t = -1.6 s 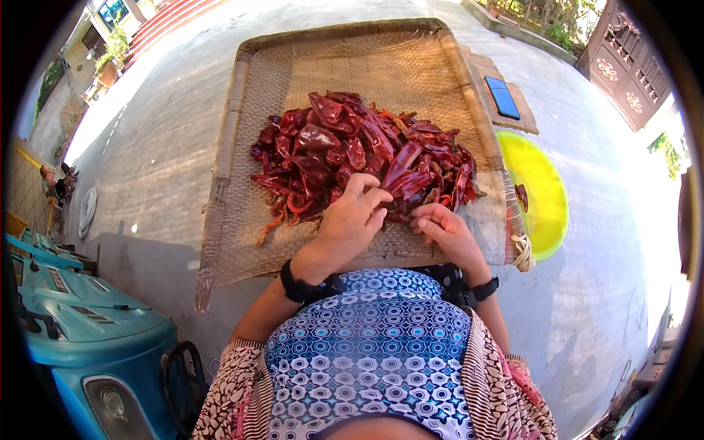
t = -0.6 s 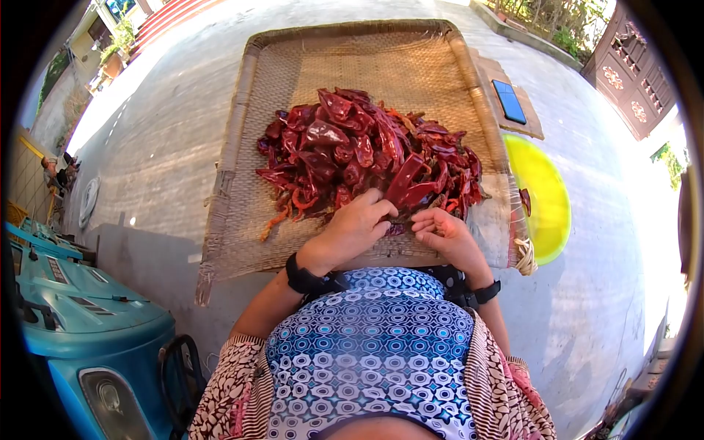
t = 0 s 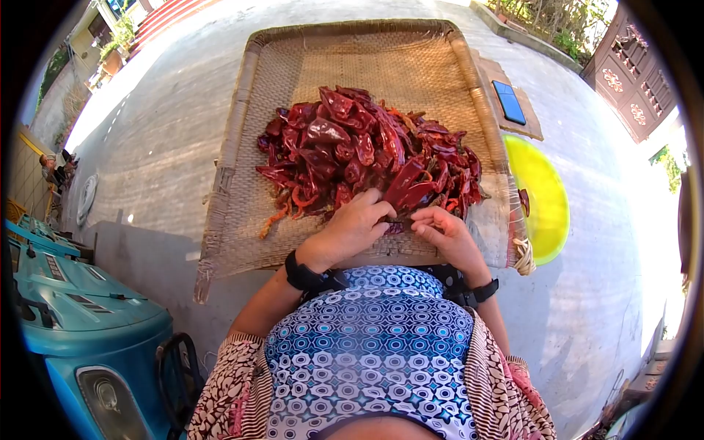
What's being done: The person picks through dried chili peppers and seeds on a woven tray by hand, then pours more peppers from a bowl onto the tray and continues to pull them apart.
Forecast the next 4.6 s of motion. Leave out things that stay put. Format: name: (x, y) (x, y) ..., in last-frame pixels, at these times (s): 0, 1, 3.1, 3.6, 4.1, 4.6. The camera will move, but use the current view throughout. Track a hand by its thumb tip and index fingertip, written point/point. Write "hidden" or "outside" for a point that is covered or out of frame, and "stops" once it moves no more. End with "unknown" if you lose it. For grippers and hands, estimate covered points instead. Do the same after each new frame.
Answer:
left hand: (387, 226)/(391, 215) (386, 224)/(390, 217) (384, 223)/(387, 218) (381, 212)/(387, 210) (394, 218)/(398, 219) (392, 213)/(396, 214)

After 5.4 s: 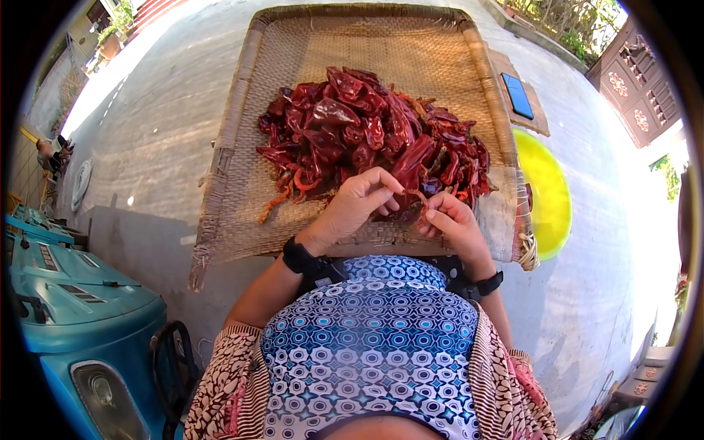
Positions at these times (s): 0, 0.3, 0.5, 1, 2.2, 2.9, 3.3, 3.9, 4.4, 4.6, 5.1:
thin curved orange-red chili: (419, 199) (451, 179) (474, 178) hidden (495, 209) stops
long purplish-red dried chili: (411, 158) (406, 150) (404, 150) (423, 185) (416, 194) stops
left hand: (391, 191)/(398, 192) (386, 183)/(396, 164) (387, 183)/(392, 154) (394, 196)/(404, 182) (390, 194)/(399, 184) stops
right hand: (429, 210)/(427, 212) (458, 192)/(453, 193) (491, 182)/(484, 182) (484, 185)/(475, 177) (456, 191)/(449, 185) (454, 191)/(447, 185) (454, 191)/(447, 186) (457, 188)/(447, 187) (456, 188)/(446, 187) (456, 188)/(446, 186) (451, 193)/(439, 190)

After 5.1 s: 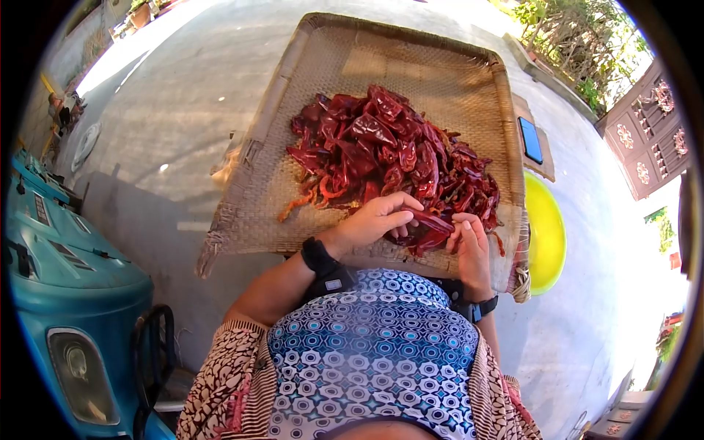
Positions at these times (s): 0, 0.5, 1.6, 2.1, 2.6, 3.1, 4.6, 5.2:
long purplish-red dried chili: (431, 221) (416, 218) (532, 233) (532, 233) (532, 233) (532, 233) (532, 233) hidden
small red dried chili: hidden hidden (424, 228) (457, 219) (498, 239) hidden hidden hidden
left hand: (412, 216)/(421, 210) (408, 205)/(418, 201) (417, 233)/(417, 223) (431, 221)/(436, 210) (440, 204)/(456, 183) (459, 208)/(465, 178) (445, 195)/(451, 181) (442, 206)/(446, 201)
right hand: (466, 222)/(455, 218) (442, 235)/(438, 220) (522, 220)/(509, 208) (468, 224)/(465, 222) (525, 227)/(515, 217) (460, 238)/(469, 209) (506, 225)/(502, 220) (470, 244)/(469, 232)

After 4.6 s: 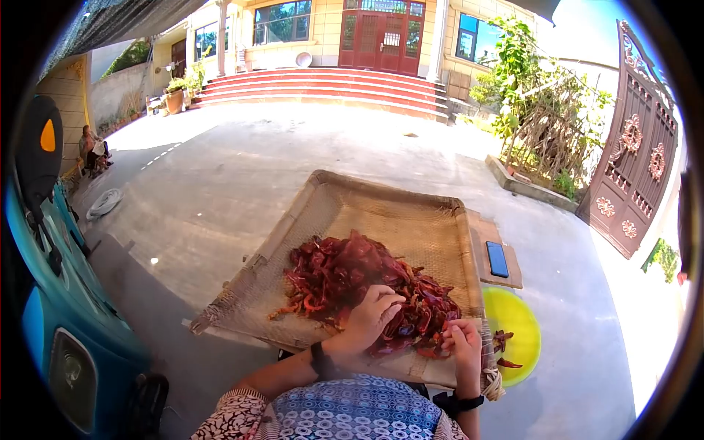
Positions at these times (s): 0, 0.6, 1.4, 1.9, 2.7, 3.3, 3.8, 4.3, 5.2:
tapered dark red dried chili: hidden hidden (406, 351) (414, 353) (503, 300) (506, 357) stops
short dark red dried chili: hidden hidden hidden hidden hidden (401, 329) (388, 335) (385, 327) (403, 327)
left hand: (397, 309)/(401, 299) (395, 317)/(399, 313) (399, 343)/(402, 341) (374, 309)/(382, 313) (398, 330)/(399, 326) (392, 333)/(397, 320) (391, 318)/(388, 299) (383, 306)/(384, 313) (388, 322)/(390, 314)
right hand: (455, 327)/(451, 324) (421, 343)/(420, 335) (400, 358)/(404, 334) (414, 359)/(406, 342) (499, 303)/(492, 303) (440, 309)/(444, 299) (424, 308)/(424, 298) (394, 331)/(394, 326) (426, 330)/(425, 322)

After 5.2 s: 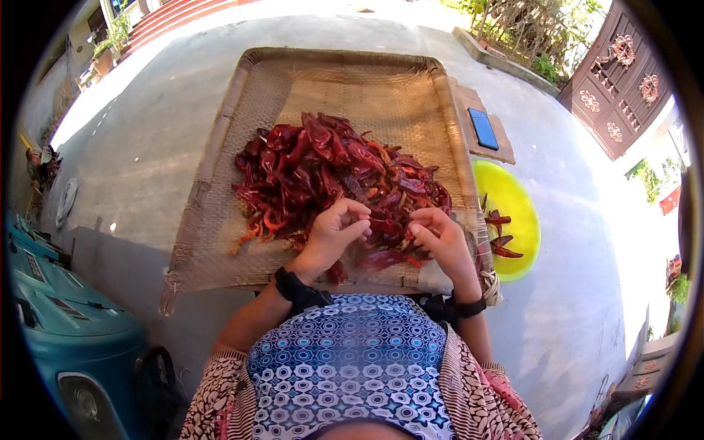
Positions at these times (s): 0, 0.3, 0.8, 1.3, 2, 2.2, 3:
broad red dried chili: (383, 258) (383, 258) (377, 248) (400, 229) (439, 238) (443, 225) (470, 202)
left hand: (366, 223)/(367, 212) (368, 224)/(369, 212) (374, 257)/(387, 238) (377, 236)/(382, 216) (374, 240)/(380, 230) (376, 240)/(382, 226) (349, 208)/(359, 211)
right hand: (415, 227)/(413, 216) (392, 239)/(393, 232) (463, 218)/(454, 210) (426, 231)/(420, 231) (443, 220)/(449, 212) (452, 215)/(457, 207) (457, 217)/(454, 209)

